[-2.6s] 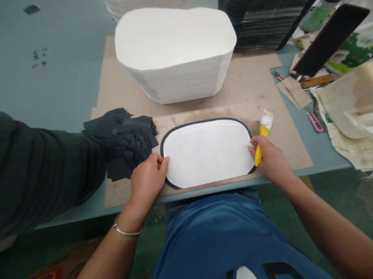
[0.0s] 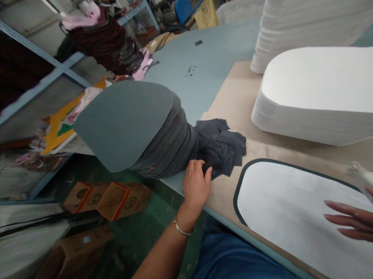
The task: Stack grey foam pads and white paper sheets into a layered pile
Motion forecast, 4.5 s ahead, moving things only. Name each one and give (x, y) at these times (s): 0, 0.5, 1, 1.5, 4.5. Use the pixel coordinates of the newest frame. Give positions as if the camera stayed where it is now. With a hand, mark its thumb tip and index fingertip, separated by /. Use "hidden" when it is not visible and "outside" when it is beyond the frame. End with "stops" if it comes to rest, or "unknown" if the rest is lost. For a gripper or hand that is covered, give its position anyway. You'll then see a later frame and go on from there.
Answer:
yellow-handled glue brush: hidden hidden (350, 230) outside outside
small black fabric patch: hidden hidden (203, 172) (314, 221) (312, 176)
dark grey oval foam pad: (124, 122) (124, 122) (124, 122) (124, 122) (287, 226)
left hand: (207, 169)/(205, 165) (203, 169)/(203, 164) (202, 173)/(205, 176) (289, 209)/(286, 194) unknown

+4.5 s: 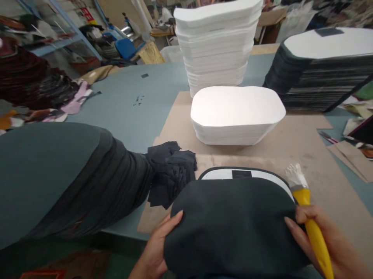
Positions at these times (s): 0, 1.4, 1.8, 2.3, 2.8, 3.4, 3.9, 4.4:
yellow-handled glue brush: (308, 213) (338, 211) (337, 211) hidden hidden (203, 73) (231, 62) (300, 74)
dark grey oval foam pad: (234, 225) (251, 205) (250, 207) (253, 179) stops
right hand: (289, 222)/(297, 220) (305, 219)/(317, 214) (314, 212)/(319, 212) unknown

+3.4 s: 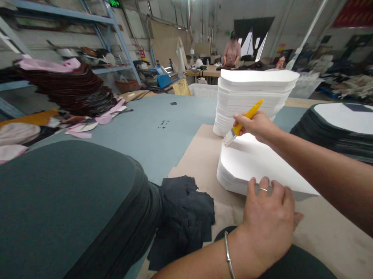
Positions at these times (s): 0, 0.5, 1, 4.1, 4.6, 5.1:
yellow-handled glue brush: (242, 123) (270, 119) (350, 146) outside outside outside
white oval paper sheet: (265, 164) (265, 164) (265, 164) hidden hidden outside
right hand: (231, 116)/(236, 125) (261, 123)/(264, 122) (335, 144)/(342, 149) outside outside outside

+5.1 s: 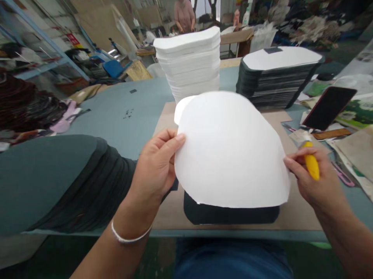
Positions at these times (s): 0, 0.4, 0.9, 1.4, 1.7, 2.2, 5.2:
yellow-handled glue brush: (309, 155) (287, 178) (280, 182) (285, 182) (280, 181) (279, 182) hidden
white oval paper sheet: (232, 153) (230, 190) (229, 191) (232, 194) (227, 191) (226, 192) (231, 194)
left hand: (188, 139)/(182, 144) (188, 186)/(184, 195) (187, 191)/(186, 199) (187, 192)/(187, 200) (188, 192)/(185, 200) (188, 192)/(185, 200) (155, 202)/(160, 201)
right hand: (286, 162)/(298, 157) (269, 188)/(274, 185) (267, 191)/(270, 188) (268, 196)/(275, 191) (266, 191)/(270, 190) (267, 190)/(267, 188) unknown

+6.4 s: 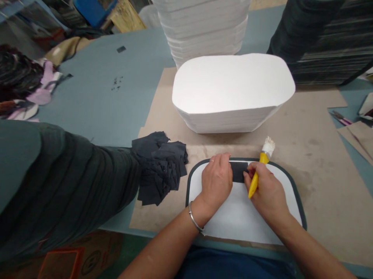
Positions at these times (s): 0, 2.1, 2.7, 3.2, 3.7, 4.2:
yellow-handled glue brush: (261, 166) hidden (315, 194) (319, 193) (339, 203) (339, 203)
dark grey oval foam pad: (16, 155) (213, 194) (245, 201) (245, 199) stops
left hand: (227, 165)/(231, 158) (93, 214)/(143, 194) (193, 197)/(188, 203) (192, 193)/(185, 203) (186, 194)/(185, 188) (188, 192)/(186, 187)

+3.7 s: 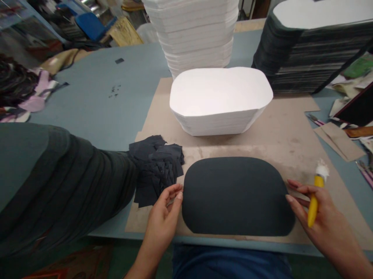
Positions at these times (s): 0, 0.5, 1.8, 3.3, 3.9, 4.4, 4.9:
yellow-handled glue brush: (317, 191) (317, 191) (289, 223) hidden (179, 51) (196, 40) (271, 38)
dark grey oval foam pad: (238, 196) (236, 195) (239, 166) stops
left hand: (182, 192)/(181, 188) (184, 190)/(182, 187) (210, 232)/(215, 214) (237, 130)/(235, 111) (239, 129)/(230, 115) (240, 130)/(232, 114) (237, 131)/(233, 113)
right hand: (288, 200)/(298, 194) (290, 195)/(298, 191) (272, 235)/(274, 230) unknown

